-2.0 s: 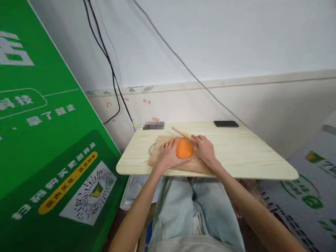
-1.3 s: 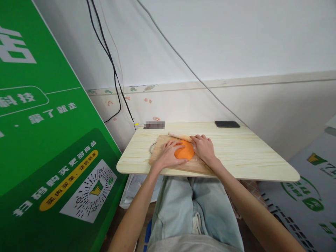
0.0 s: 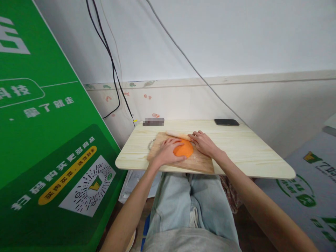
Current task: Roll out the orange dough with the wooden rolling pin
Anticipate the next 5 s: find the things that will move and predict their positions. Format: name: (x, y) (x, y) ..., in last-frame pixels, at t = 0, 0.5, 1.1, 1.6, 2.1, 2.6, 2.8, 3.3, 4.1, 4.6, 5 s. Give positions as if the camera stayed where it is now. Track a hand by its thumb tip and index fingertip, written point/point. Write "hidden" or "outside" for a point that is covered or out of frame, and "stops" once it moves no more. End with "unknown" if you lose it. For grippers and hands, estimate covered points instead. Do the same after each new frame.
left hand: (185, 157)/(184, 144) (186, 157)/(184, 144) (189, 157)/(185, 144) (189, 156)/(185, 145) (189, 158)/(184, 141) (180, 154)/(182, 136) (182, 151)/(181, 137) (180, 156)/(185, 146) stops

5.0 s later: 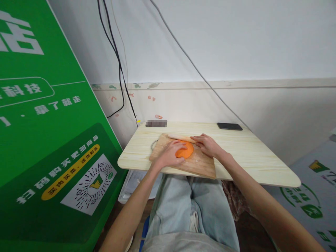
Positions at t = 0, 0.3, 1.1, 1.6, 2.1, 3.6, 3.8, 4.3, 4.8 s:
left hand: (181, 158)/(187, 149) (181, 158)/(187, 149) (183, 158)/(188, 147) (183, 157)/(186, 139) (184, 155)/(183, 145) (186, 156)/(183, 146) (190, 159)/(183, 146) stops

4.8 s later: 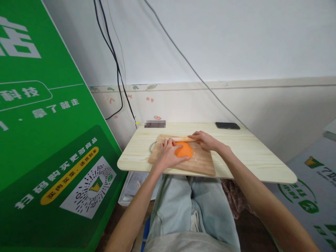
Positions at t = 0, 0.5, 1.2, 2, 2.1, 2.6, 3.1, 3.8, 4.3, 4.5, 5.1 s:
wooden rolling pin: (184, 139) (185, 144) (191, 139) (189, 141) (189, 141) (187, 141) (185, 139) (186, 139) (189, 139) (189, 139) (189, 142)
left hand: (188, 158)/(183, 148) (187, 158)/(183, 147) (187, 156)/(179, 141) (188, 157)/(185, 147) (187, 157)/(185, 147) (187, 157)/(185, 148) (187, 157)/(186, 148) (185, 156)/(186, 148) (185, 157)/(185, 144) (187, 156)/(184, 144) (185, 157)/(186, 149)
right hand: (198, 140)/(187, 137) (190, 153)/(183, 151) (195, 145)/(193, 137) (195, 147)/(192, 142) (195, 147)/(192, 142) (192, 146)/(190, 145) (195, 143)/(188, 139) (196, 144)/(191, 139) (198, 143)/(194, 138) (197, 143)/(194, 138) (192, 149)/(191, 146)

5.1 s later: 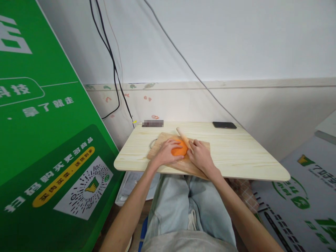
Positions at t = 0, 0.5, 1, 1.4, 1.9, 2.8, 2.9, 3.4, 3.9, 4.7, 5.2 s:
wooden rolling pin: (186, 141) (187, 141) (184, 139) (181, 136) (186, 132) (183, 135) (181, 143) (182, 144) (182, 140) (184, 152) (182, 144)
left hand: (183, 156)/(183, 148) (183, 156)/(182, 148) (183, 155)/(183, 149) (183, 156)/(183, 149) (182, 155)/(183, 142) (165, 134)/(166, 130) (165, 134)/(167, 131) (170, 138)/(175, 128) (170, 129)/(172, 124) (173, 149)/(173, 140) (172, 138)/(171, 130)
right hand: (190, 149)/(188, 145) (191, 147)/(189, 143) (191, 144)/(189, 142) (187, 139)/(185, 136) (190, 137)/(187, 135) (193, 139)/(188, 137) (193, 145)/(188, 143) (194, 138)/(191, 133) (191, 129)/(191, 129) (197, 150)/(196, 141) (193, 137)/(193, 132)

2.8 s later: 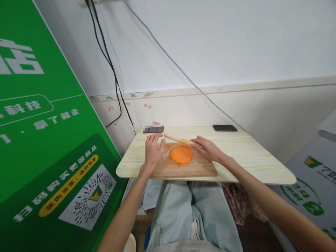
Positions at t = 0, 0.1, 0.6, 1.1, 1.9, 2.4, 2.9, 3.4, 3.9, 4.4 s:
wooden rolling pin: (182, 141) (180, 148) (182, 150) (183, 146) (184, 158) (182, 150) (185, 162) (182, 150) (185, 160) (182, 148)
left hand: (164, 140)/(165, 137) (165, 140)/(167, 137) (170, 144)/(175, 134) (170, 135)/(172, 130) (173, 155)/(173, 146) (172, 144)/(171, 136) (173, 160)/(174, 151) (174, 143)/(173, 135) (174, 159)/(174, 149) (172, 142)/(171, 137)
right hand: (192, 144)/(188, 143) (192, 150)/(188, 149) (194, 143)/(190, 138) (190, 134)/(191, 134) (197, 155)/(196, 146) (192, 142)/(192, 137) (198, 161)/(198, 149) (193, 143)/(194, 136) (198, 159)/(197, 148) (190, 141)/(190, 136)

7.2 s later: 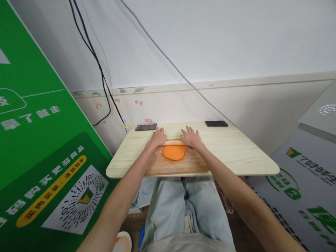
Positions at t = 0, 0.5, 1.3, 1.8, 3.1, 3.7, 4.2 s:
wooden rolling pin: (174, 143) (175, 148) (175, 159) (176, 148) (174, 154) (175, 147) (174, 157)
left hand: (166, 136)/(165, 129) (164, 143)/(162, 136) (164, 158)/(163, 147) (165, 141)/(161, 132) (162, 151)/(161, 143) (166, 141)/(166, 133) (163, 155)/(163, 145)
right hand: (182, 135)/(182, 131) (185, 142)/(187, 135) (187, 159)/(188, 147) (185, 141)/(185, 139) (185, 152)/(186, 143) (184, 139)/(184, 139) (185, 158)/(185, 146)

